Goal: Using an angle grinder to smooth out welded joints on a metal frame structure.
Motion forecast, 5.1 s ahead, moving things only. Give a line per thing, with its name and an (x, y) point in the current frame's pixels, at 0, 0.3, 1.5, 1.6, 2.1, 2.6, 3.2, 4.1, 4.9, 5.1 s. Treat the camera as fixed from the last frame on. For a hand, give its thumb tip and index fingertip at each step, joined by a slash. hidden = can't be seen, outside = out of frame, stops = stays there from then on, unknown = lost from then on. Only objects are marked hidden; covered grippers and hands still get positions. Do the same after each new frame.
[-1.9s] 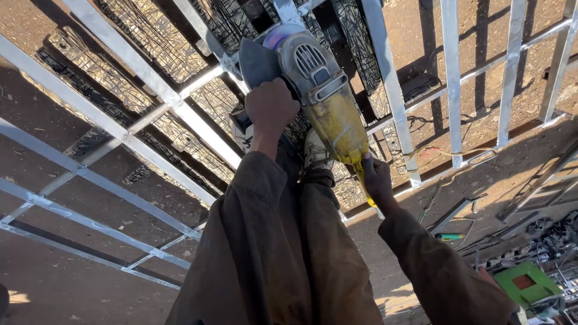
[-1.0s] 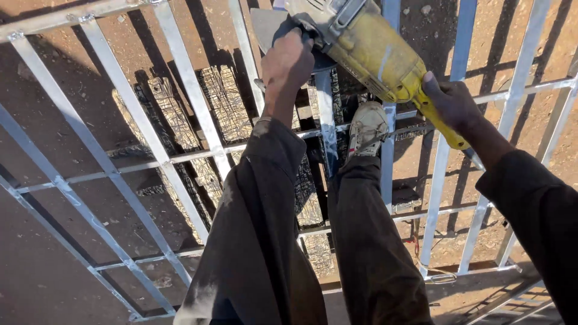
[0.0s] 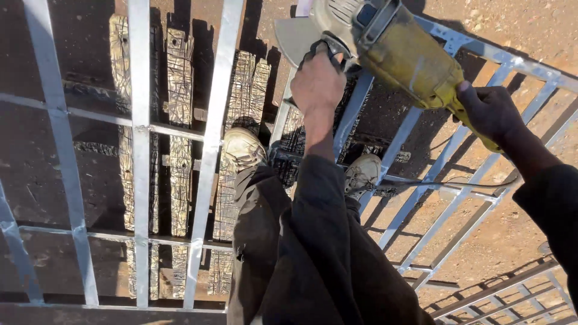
yellow angle grinder: (397, 52) (417, 35) (417, 25) (417, 26) (365, 66) (355, 70) (363, 63) (366, 62) (366, 48) (369, 43)
left hand: (338, 71)/(329, 61) (357, 53)/(341, 50) (349, 49)/(341, 52) (349, 51)/(339, 52) (320, 78)/(311, 75) (306, 78)/(297, 66) (314, 76)/(304, 66) (319, 71)/(310, 62) (318, 80)/(308, 70) (318, 63)/(309, 54)
right hand: (459, 83)/(455, 113) (500, 54)/(499, 72) (506, 53)/(501, 73) (507, 46)/(505, 67) (427, 113)/(425, 135) (406, 114)/(410, 145) (415, 111)/(412, 133) (420, 117)/(415, 139) (439, 84)/(437, 101) (438, 86)/(435, 104)

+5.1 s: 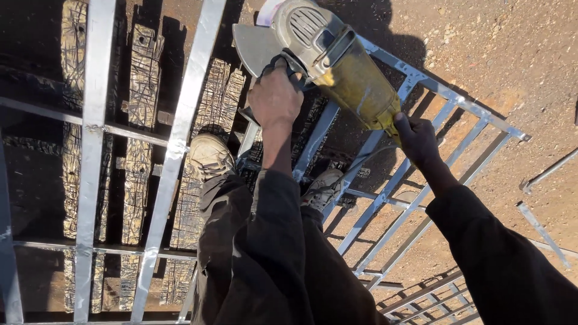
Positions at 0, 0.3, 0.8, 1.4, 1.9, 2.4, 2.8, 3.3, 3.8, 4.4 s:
yellow angle grinder: (341, 68) (328, 114) (340, 80) (304, 46) (283, 45) (288, 33) (297, 15) (296, 11) (293, 7) (291, 37)
left hand: (293, 80)/(285, 70) (287, 130)/(274, 121) (291, 81)/(279, 69) (243, 23)/(235, 20) (214, 55)/(214, 57) (222, 43)/(213, 46) (232, 34)/(228, 36) (228, 31)/(223, 32) (225, 21)/(214, 18) (231, 42)/(215, 42)
right hand: (397, 114)/(394, 129) (381, 150)/(379, 163) (387, 121)/(386, 150) (344, 103)/(344, 134) (352, 83)/(358, 111) (373, 66)/(374, 97) (369, 50)/(385, 83) (369, 45)/(389, 81) (371, 44)/(373, 66) (368, 73)/(367, 99)

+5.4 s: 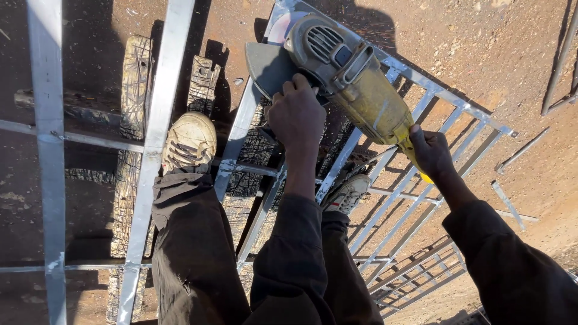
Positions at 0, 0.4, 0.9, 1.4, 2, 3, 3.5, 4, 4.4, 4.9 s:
yellow angle grinder: (361, 86) (359, 80) (363, 72) (294, 44) (263, 47) (254, 53) (281, 28) (272, 19) (278, 30) (275, 48)
left hand: (318, 88)/(298, 77) (313, 85)/(293, 71) (303, 84)/(288, 77) (240, 57)/(220, 45) (206, 55)/(189, 47) (188, 53)/(171, 38) (218, 41)/(205, 42) (213, 44)/(205, 49) (215, 50)/(210, 53) (214, 50)/(195, 52)
right hand: (410, 126)/(403, 147) (407, 119)/(401, 139) (422, 106)/(416, 124) (362, 87)/(352, 117) (330, 94)/(327, 130) (320, 103)/(318, 125) (352, 72)/(356, 107) (351, 53)/(355, 83) (348, 71)/(346, 94) (337, 97)/(338, 126)

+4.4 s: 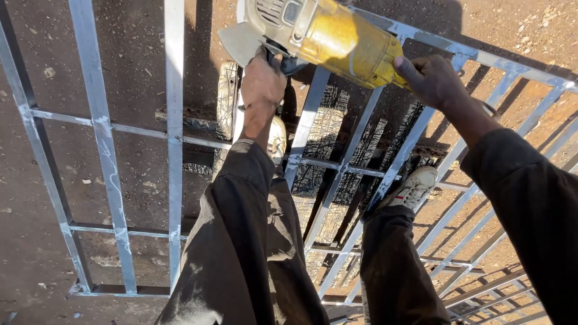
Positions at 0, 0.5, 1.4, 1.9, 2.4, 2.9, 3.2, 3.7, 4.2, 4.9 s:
yellow angle grinder: (330, 36) (327, 52) (319, 64) (316, 64) (310, 55) (384, 124) (302, 71) (299, 121) (330, 167) (315, 163)
left hand: (279, 62)/(275, 64) (278, 62)/(264, 65) (269, 73)/(256, 67) (268, 60)/(255, 56) (262, 57)/(253, 50) (256, 112)/(248, 111) (253, 68)/(243, 67) (269, 136)/(250, 135) (291, 180)/(283, 182) (291, 190)/(293, 193)
right hand: (396, 62)/(398, 83) (386, 87)/(390, 114) (377, 98)/(379, 124) (364, 114)/(366, 140) (362, 106)/(359, 129) unknown

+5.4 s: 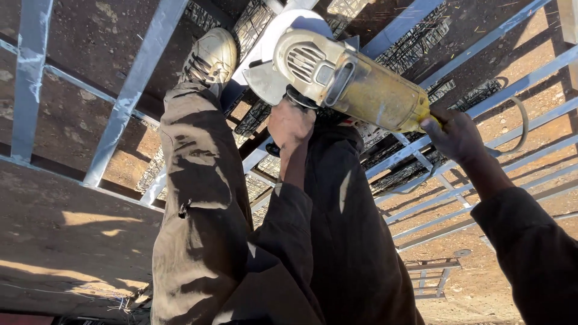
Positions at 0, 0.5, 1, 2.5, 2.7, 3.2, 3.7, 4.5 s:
yellow angle grinder: (354, 86) (352, 81) (351, 81) (360, 69) (358, 74) (354, 81) (315, 48) (308, 32)
left hand: (309, 111)/(290, 113) (311, 110)/(290, 113) (293, 107)/(295, 117) (316, 94)/(304, 100) (308, 99)/(300, 101) (292, 83)/(286, 93) (273, 72)/(258, 75) (258, 60)/(248, 66)
right hand: (424, 122)/(420, 124) (428, 119)/(427, 121) (415, 120)/(421, 128) (439, 102)/(450, 116) (428, 109)/(434, 124) (426, 116)/(422, 117) (386, 79)/(393, 81) (387, 78)/(392, 82)

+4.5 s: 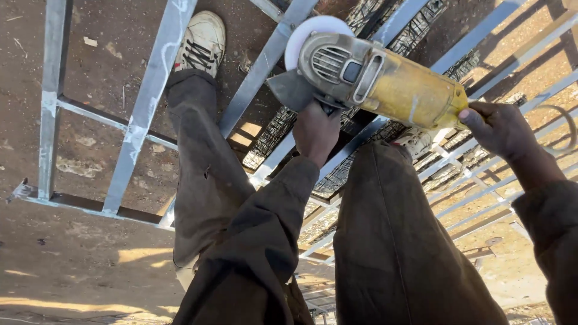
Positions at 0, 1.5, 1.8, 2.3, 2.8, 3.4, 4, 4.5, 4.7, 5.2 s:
yellow angle grinder: (384, 83) (352, 90) (353, 77) (362, 75) (364, 87) (382, 86) (382, 82) (358, 75) (332, 36) outside
left hand: (343, 111)/(333, 116) (309, 112)/(302, 112) (312, 101)/(306, 104) (317, 98)/(307, 96) (325, 109)/(317, 116) (337, 107)/(329, 116) (335, 108)/(325, 113) (312, 102)/(303, 105) (290, 77)/(276, 88) (276, 37)/(275, 51)
right hand: (462, 115)/(457, 113) (422, 124)/(419, 122) (428, 116)/(426, 120) (437, 117)/(436, 116) (441, 127)/(440, 132) (461, 121)/(460, 118) (457, 119)/(454, 122) (436, 110)/(434, 109) (420, 76)/(423, 84) (448, 12)/(473, 37)

